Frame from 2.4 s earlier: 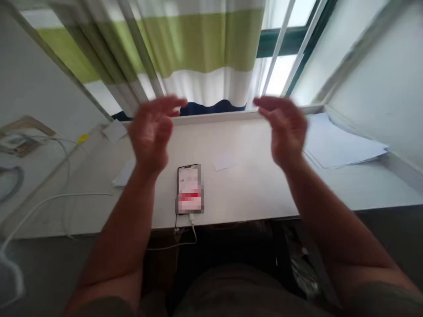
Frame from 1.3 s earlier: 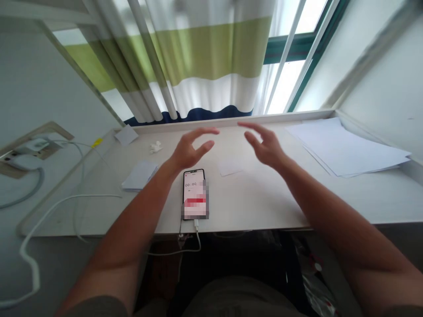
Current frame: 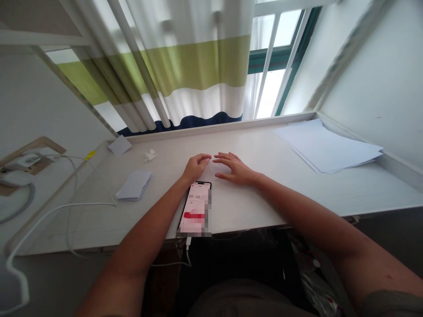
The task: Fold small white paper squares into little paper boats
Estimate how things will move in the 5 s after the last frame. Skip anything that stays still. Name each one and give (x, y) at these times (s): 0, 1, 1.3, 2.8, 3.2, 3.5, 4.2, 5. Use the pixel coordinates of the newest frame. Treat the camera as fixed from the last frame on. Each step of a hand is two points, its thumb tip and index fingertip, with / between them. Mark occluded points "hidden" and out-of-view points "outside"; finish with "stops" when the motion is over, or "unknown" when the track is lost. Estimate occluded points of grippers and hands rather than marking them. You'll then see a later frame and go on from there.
small white paper square: (215, 167) (221, 167) (222, 164) (229, 149) (223, 155) (220, 153) (223, 154) (224, 159)
smartphone with lit screen: (196, 209) (218, 211) stops
left hand: (208, 158)/(212, 158) (217, 162)/(215, 158) (218, 165)/(216, 158) (210, 148)/(208, 157) (218, 151)/(215, 157) (218, 153)/(216, 154) (222, 154)/(219, 153) (224, 157)/(220, 164)
right hand: (215, 176)/(210, 163) (226, 166)/(223, 162) (228, 163)/(223, 155) (231, 146)/(233, 150) (226, 151)/(228, 156) (226, 154)/(225, 152) (226, 152)/(229, 152) (225, 152)/(227, 159)

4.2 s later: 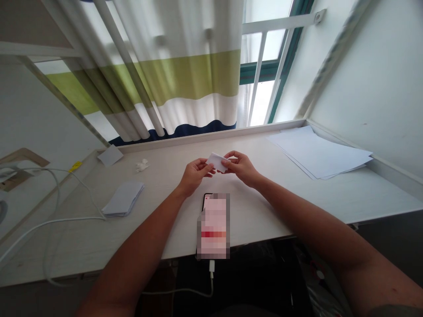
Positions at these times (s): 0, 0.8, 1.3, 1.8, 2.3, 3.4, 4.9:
small white paper square: (217, 163) (219, 168) (219, 168) (217, 164) (217, 170) stops
left hand: (217, 164)/(213, 162) (219, 166)/(215, 173) (219, 164)/(217, 172) (219, 167)/(216, 173) (212, 164)/(214, 167) (219, 167)/(215, 171) (221, 167)/(221, 174)
right hand: (220, 161)/(224, 161) (219, 161)/(222, 168) (221, 157)/(220, 167) (218, 164)/(217, 172) (222, 168)/(217, 168) (217, 167)/(213, 166) (219, 168)/(219, 170)

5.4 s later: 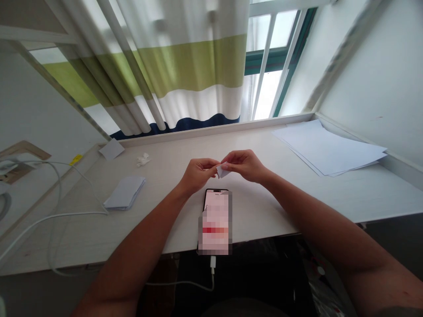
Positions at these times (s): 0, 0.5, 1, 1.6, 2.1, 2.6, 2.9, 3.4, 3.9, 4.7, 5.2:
small white paper square: (222, 170) (218, 160) (220, 164) (218, 162) (217, 161) (219, 160) (219, 160) (221, 160) (221, 161) (222, 166) (219, 157)
left hand: (226, 168)/(223, 169) (221, 157)/(217, 159) (223, 159)/(219, 159) (220, 155)/(214, 156) (216, 154)/(215, 157) (218, 153)/(216, 158) (218, 153)/(216, 158) (220, 154)/(220, 156) (219, 154)/(220, 157) (222, 158)/(219, 165) (218, 153)/(220, 155)
right hand: (221, 168)/(221, 166) (220, 164)/(223, 157) (221, 158)/(221, 159) (219, 158)/(217, 158) (219, 160)/(215, 159) (219, 163)/(213, 163) (217, 167)/(211, 167) (218, 166)/(216, 166) (217, 160)/(220, 166) (216, 165)/(224, 173) (220, 159)/(217, 159)

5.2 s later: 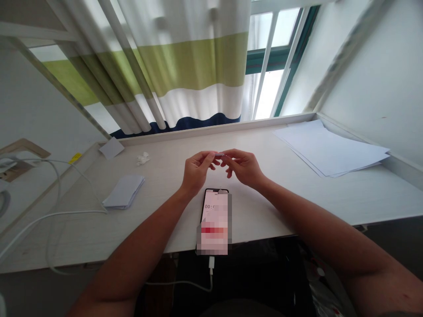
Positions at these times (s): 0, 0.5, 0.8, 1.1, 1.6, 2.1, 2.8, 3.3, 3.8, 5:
left hand: (218, 153)/(220, 155) (224, 160)/(220, 157) (224, 160)/(219, 161) (226, 160)/(216, 157) (225, 159)/(223, 161) (225, 160)/(221, 161) (227, 162)/(222, 158) (220, 158)/(216, 153) stops
right hand: (220, 159)/(217, 159) (220, 158)/(224, 159) (221, 156)/(226, 159) (220, 157)/(229, 158) (218, 159)/(230, 155) (219, 154)/(228, 166) (220, 158)/(224, 161) (222, 154)/(223, 160) (222, 157)/(220, 152) (221, 158)/(222, 160)

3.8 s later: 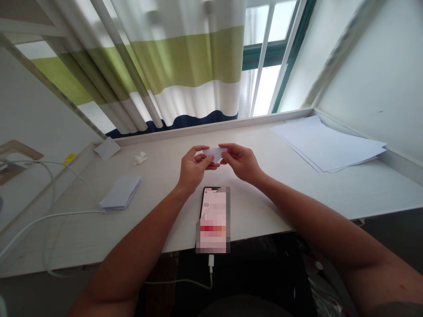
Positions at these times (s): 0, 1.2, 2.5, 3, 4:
left hand: (217, 155)/(210, 149) (215, 153)/(213, 157) (214, 157)/(216, 155) stops
right hand: (220, 155)/(217, 149) (218, 156)/(219, 158) (217, 155)/(217, 156) stops

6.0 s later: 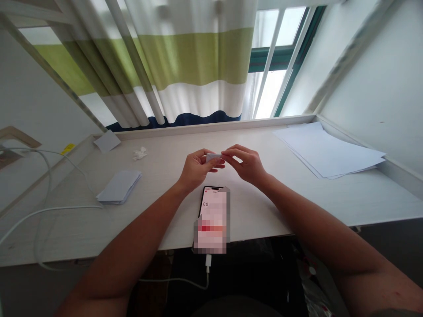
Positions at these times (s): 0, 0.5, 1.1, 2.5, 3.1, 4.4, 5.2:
small white paper square: (213, 158) (216, 159) (212, 157) (213, 160) (221, 146) (221, 153) (220, 150)
left hand: (225, 157)/(218, 159) (226, 160)/(220, 159) (223, 156)/(213, 152) (226, 160)/(219, 160) (218, 154)/(208, 153) (220, 157)/(217, 158) (215, 154)/(213, 150)
right hand: (223, 158)/(220, 159) (221, 158)/(223, 161) (218, 158)/(221, 159) (221, 156)/(219, 163) (228, 147)/(230, 152) (224, 154)/(222, 157) (224, 152)/(223, 155)

